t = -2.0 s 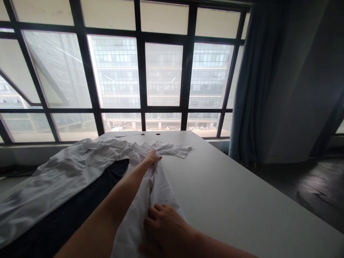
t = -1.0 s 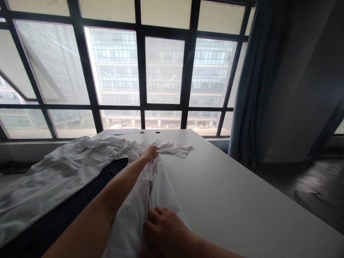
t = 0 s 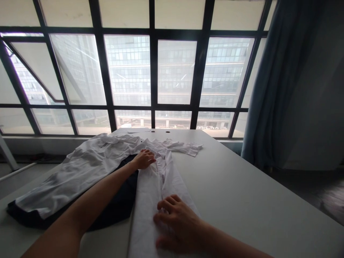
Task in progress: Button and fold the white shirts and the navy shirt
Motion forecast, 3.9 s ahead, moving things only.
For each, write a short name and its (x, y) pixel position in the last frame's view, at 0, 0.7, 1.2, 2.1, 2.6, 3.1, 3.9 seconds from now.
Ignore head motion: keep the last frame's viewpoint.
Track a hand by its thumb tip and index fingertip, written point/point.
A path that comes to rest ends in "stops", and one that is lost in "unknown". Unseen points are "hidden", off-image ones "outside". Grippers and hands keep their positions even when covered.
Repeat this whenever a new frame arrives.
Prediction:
white shirt: (160, 197) (161, 197) (161, 204) (160, 197) (159, 199) (159, 195) (160, 219)
left hand: (155, 161)/(153, 162) (158, 153)/(155, 155) (163, 170)/(162, 175) (174, 161)/(172, 157) (166, 156)/(165, 151) (152, 158)/(148, 152) (149, 196)/(150, 180)
right hand: (154, 252)/(155, 224) outside/(156, 237) (155, 253)/(158, 236) (162, 227)/(157, 203) (163, 227)/(157, 205) (157, 231)/(152, 208) (168, 210)/(161, 198)

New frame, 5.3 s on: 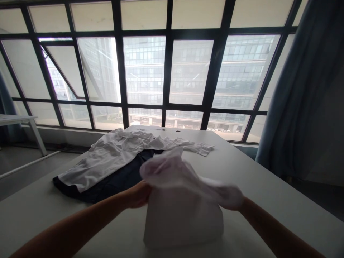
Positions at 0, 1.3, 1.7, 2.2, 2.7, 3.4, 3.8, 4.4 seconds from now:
white shirt: (183, 197) (182, 202) (180, 192) (183, 191) (182, 190) (185, 186) (185, 185) (197, 204)
right hand: (198, 192)/(198, 201) (212, 223)/(204, 205) (186, 196)/(182, 181) (185, 192)/(184, 184) (196, 180)/(195, 172) (178, 221)/(172, 190) (187, 223)/(173, 205) (180, 197)/(176, 186)

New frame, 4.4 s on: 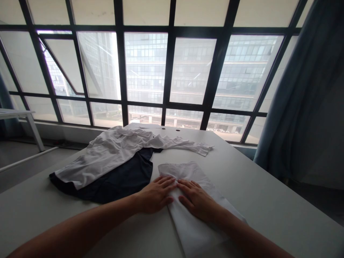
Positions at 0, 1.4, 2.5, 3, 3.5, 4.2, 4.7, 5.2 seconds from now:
white shirt: (196, 204) (196, 201) (234, 185) (252, 177) stops
white shirt: (103, 153) (103, 153) (103, 153) (103, 153) (105, 153) (125, 173) (134, 178) (140, 187)
left hand: (174, 202)/(179, 188) (165, 186)/(166, 175) (164, 185)/(163, 174) (164, 183)/(163, 175) (124, 158)/(121, 164) (159, 183)/(154, 186) (121, 225)/(129, 223) (130, 172)/(131, 163)
right hand: (179, 197)/(174, 185) (195, 166)/(198, 162) unknown

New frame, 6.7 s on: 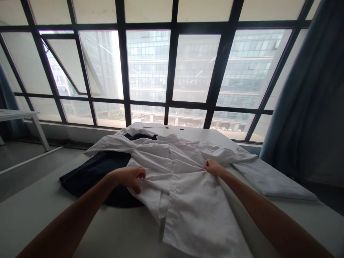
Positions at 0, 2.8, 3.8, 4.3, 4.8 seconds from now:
white shirt: (177, 179) (187, 174) (180, 192) stops
left hand: (138, 192)/(144, 179) (78, 148)/(100, 153) (178, 252)/(180, 247) outside (151, 194)/(158, 179)

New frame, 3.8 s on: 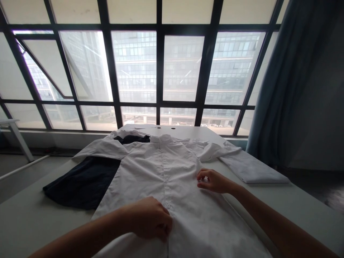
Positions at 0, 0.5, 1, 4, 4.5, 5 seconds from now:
white shirt: (167, 188) (167, 187) (166, 187) (165, 178) stops
left hand: (165, 243)/(167, 238) (166, 256)/(166, 253) (141, 192)/(147, 178) (164, 166)/(159, 169) (164, 167)/(160, 170) (165, 165)/(162, 171)
right hand: (197, 186)/(198, 183) (197, 185)/(194, 173) (206, 179)/(200, 180) (165, 166)/(167, 169) stops

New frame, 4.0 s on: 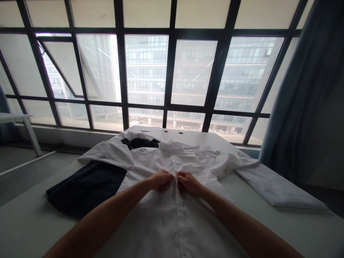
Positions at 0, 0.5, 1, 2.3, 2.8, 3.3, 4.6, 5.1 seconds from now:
left hand: (176, 177)/(171, 181) (176, 179)/(171, 182) (176, 176)/(173, 183) (169, 168)/(170, 168) (171, 169)/(169, 170) (173, 166)/(170, 169) (177, 162)/(171, 169) (175, 165)/(169, 170)
right hand: (177, 178)/(179, 180) (177, 181)/(179, 183) (175, 179)/(176, 182) (169, 164)/(173, 167) (170, 166)/(172, 167) (174, 167)/(174, 169) stops

